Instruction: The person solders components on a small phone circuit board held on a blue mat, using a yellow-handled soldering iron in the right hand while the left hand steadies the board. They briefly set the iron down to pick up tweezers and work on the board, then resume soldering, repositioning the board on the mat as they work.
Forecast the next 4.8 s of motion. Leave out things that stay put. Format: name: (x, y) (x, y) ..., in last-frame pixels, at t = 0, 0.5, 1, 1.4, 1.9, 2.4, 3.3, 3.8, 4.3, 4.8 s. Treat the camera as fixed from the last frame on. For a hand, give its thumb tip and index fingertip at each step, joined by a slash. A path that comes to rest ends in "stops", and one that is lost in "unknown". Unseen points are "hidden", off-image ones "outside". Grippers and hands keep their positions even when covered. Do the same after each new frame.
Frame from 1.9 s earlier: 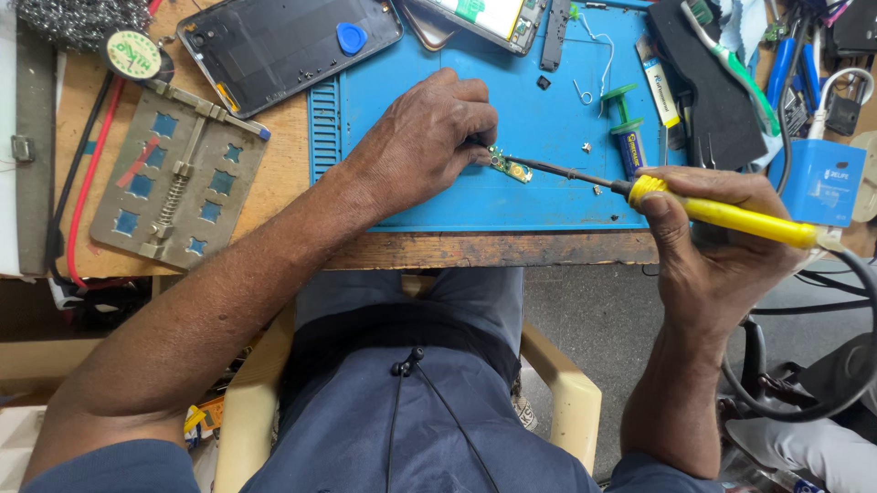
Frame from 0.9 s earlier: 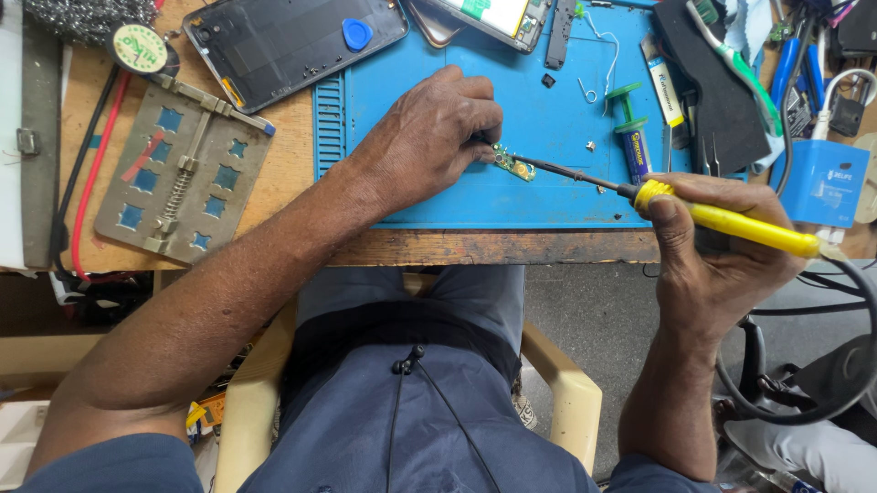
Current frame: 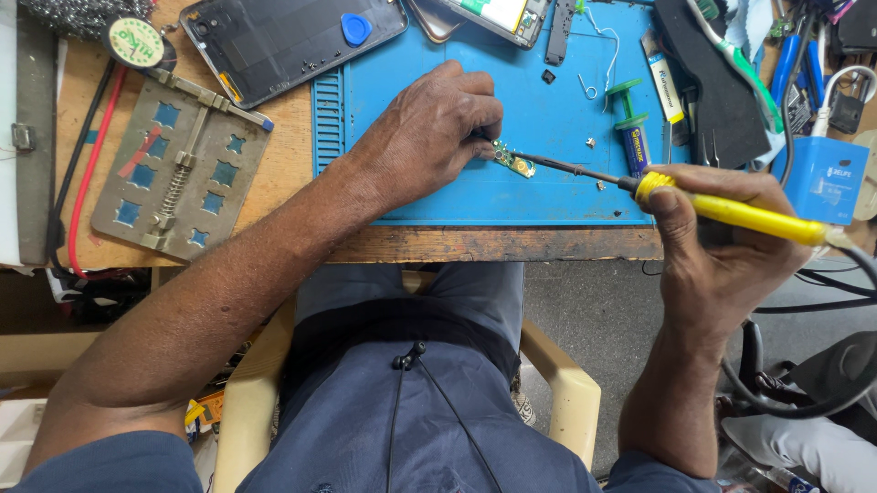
yellow-handled soldering iron: (676, 197) (680, 192) (679, 193) (679, 193) (681, 191) (680, 189) (680, 191) (677, 196) (698, 206) (661, 240)
left hand: (492, 156)/(485, 143) (490, 155)/(484, 142) (490, 158)/(484, 144) (492, 159)/(486, 145) (492, 156)/(486, 142) (491, 156)/(487, 144) (491, 158)/(485, 146) (490, 158)/(484, 144) (490, 155)/(492, 143) (491, 155)/(501, 132)
right hand: (655, 185)/(683, 182) (661, 180)/(692, 169) (657, 183)/(689, 174) (658, 179)/(689, 173) (661, 179)/(688, 175) (660, 178)/(690, 172) (661, 177)/(686, 171) (656, 184)/(685, 181) (695, 192)/(722, 184) (646, 227)/(668, 216)

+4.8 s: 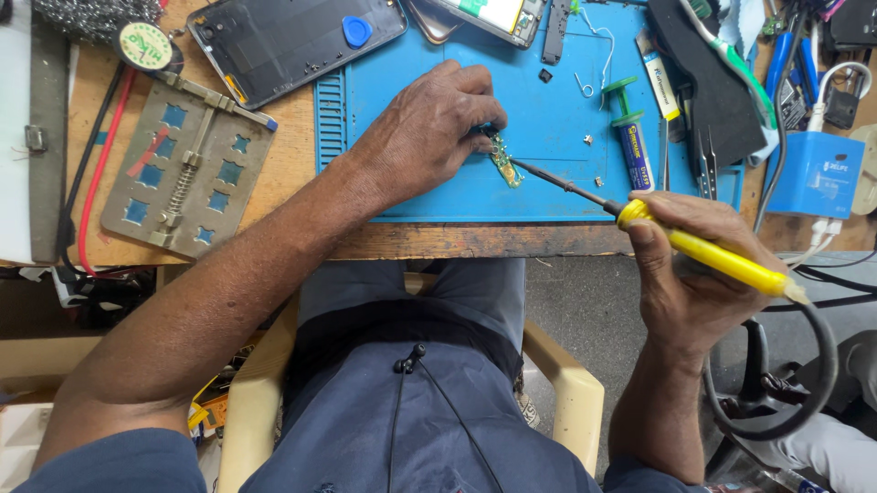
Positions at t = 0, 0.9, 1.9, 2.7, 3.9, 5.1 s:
yellow-handled soldering iron: (655, 226) (629, 212) (640, 220) (645, 207) (652, 195) (647, 212)
right hand: (640, 213)/(662, 202) (605, 212)/(629, 194) (620, 207)/(644, 194) (619, 192)/(645, 177) (629, 187)/(658, 170) (622, 196)/(647, 180)

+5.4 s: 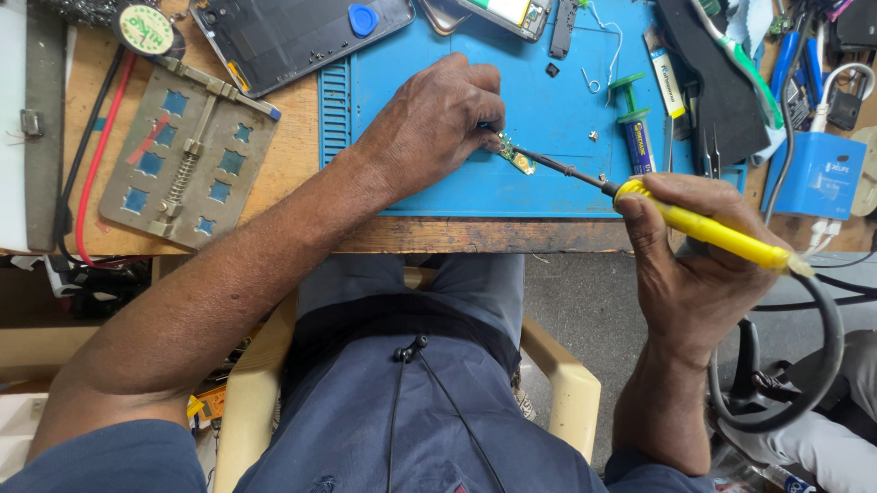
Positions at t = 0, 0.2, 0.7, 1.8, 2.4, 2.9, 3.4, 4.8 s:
yellow-handled soldering iron: (658, 210) (653, 215) (657, 211) (663, 199) (660, 199) (668, 193) (665, 200) (663, 199)
right hand: (631, 191)/(658, 179) (627, 196)/(651, 183) (629, 196)/(655, 179) (641, 186)/(664, 170) (636, 184)/(659, 171) (644, 180)/(669, 166) (636, 186)/(659, 173) (635, 183)/(660, 172)

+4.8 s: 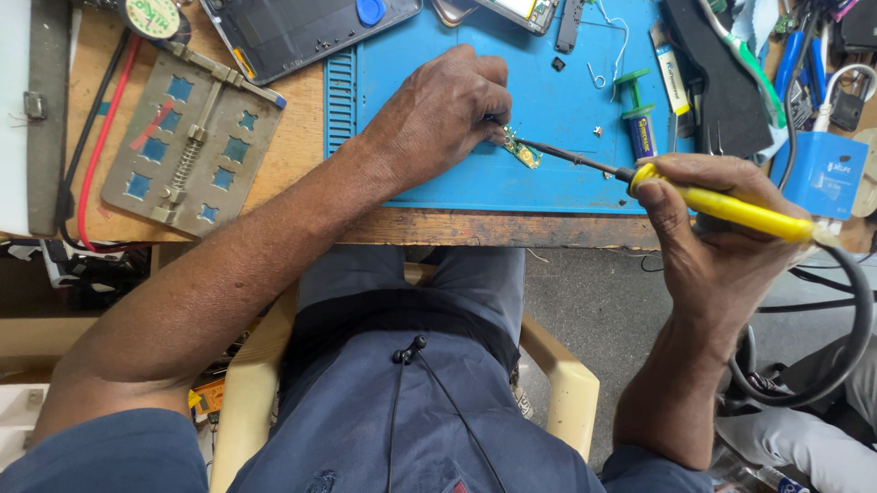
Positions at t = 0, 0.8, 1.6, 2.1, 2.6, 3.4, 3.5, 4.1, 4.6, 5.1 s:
yellow-handled soldering iron: (671, 189) (683, 201) (666, 203) (661, 199) (663, 193) (658, 188) (663, 191) (658, 193) (654, 194) (654, 200)
right hand: (644, 173)/(670, 162) (669, 189)/(692, 179) (645, 191)/(668, 178) (641, 186)/(665, 171) (643, 177)/(664, 166) (641, 174)/(658, 167) (647, 179)/(664, 168) (640, 179)/(659, 170) (638, 181)/(657, 172) (641, 186)/(662, 178)

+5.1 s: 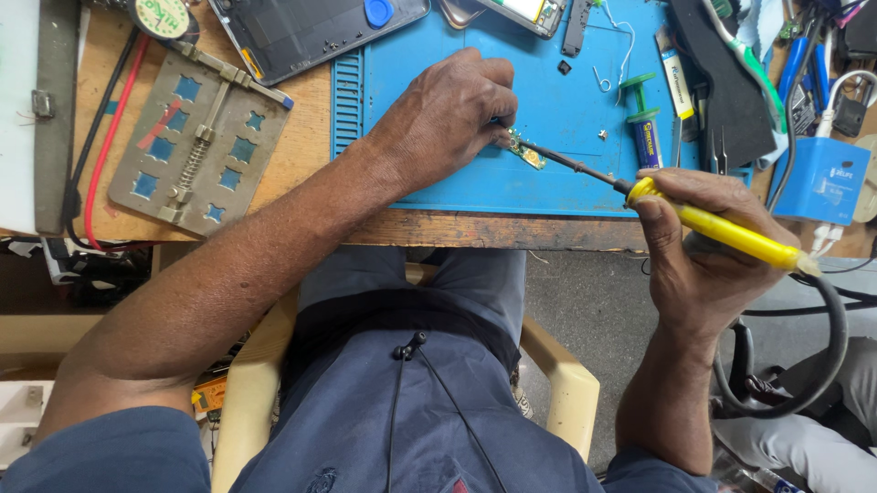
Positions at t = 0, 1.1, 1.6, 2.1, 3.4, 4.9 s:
yellow-handled soldering iron: (666, 207) hidden outside outside hidden hidden
small green circuit board: (525, 152) (614, 185) (598, 176) (602, 179) (560, 145) (534, 136)
long flat metal tweezers: (719, 156) (719, 156) (719, 156) (858, 212) (824, 307) (657, 170)
left hand: (509, 138)/(506, 127) (564, 168)/(560, 148) (546, 164)/(548, 142) (549, 168)/(551, 147) (526, 151)/(524, 131) (513, 145)/(510, 129)

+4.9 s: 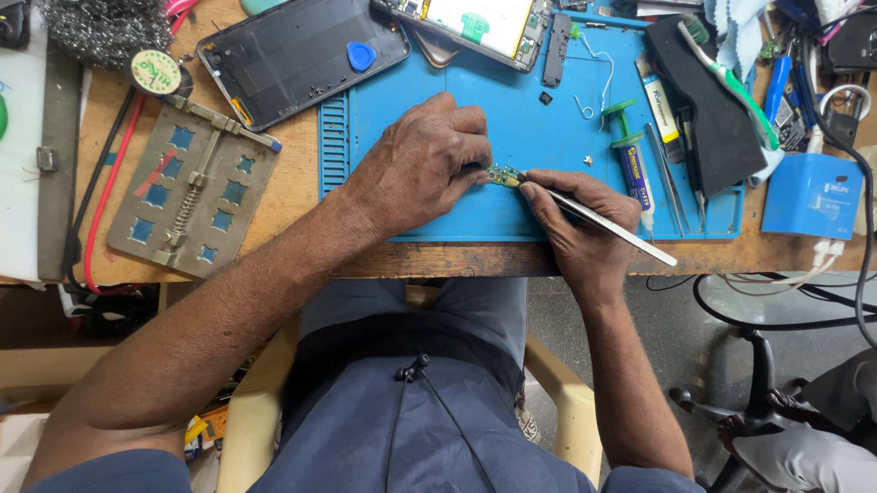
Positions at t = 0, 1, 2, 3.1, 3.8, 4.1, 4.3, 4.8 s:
small green circuit board: (504, 177) (504, 176) (507, 176) (513, 183) (478, 175) stops
long flat metal tweezers: (603, 223) (602, 221) (602, 220) (730, 231) (560, 246) stops
green and white toothbrush: (729, 82) (729, 82) (729, 82) (729, 82) (708, 53) outside outside outside
left hand: (488, 183)/(485, 168) (488, 183)/(484, 168) (489, 183)/(481, 169) (511, 207)/(527, 196) (254, 414)/(168, 379) unknown
right hand: (526, 187)/(532, 172) (525, 188)/(531, 172) (526, 188)/(531, 171) (669, 201)/(643, 209) (738, 134)/(754, 75) (633, 53)/outside (393, 126)/outside unknown

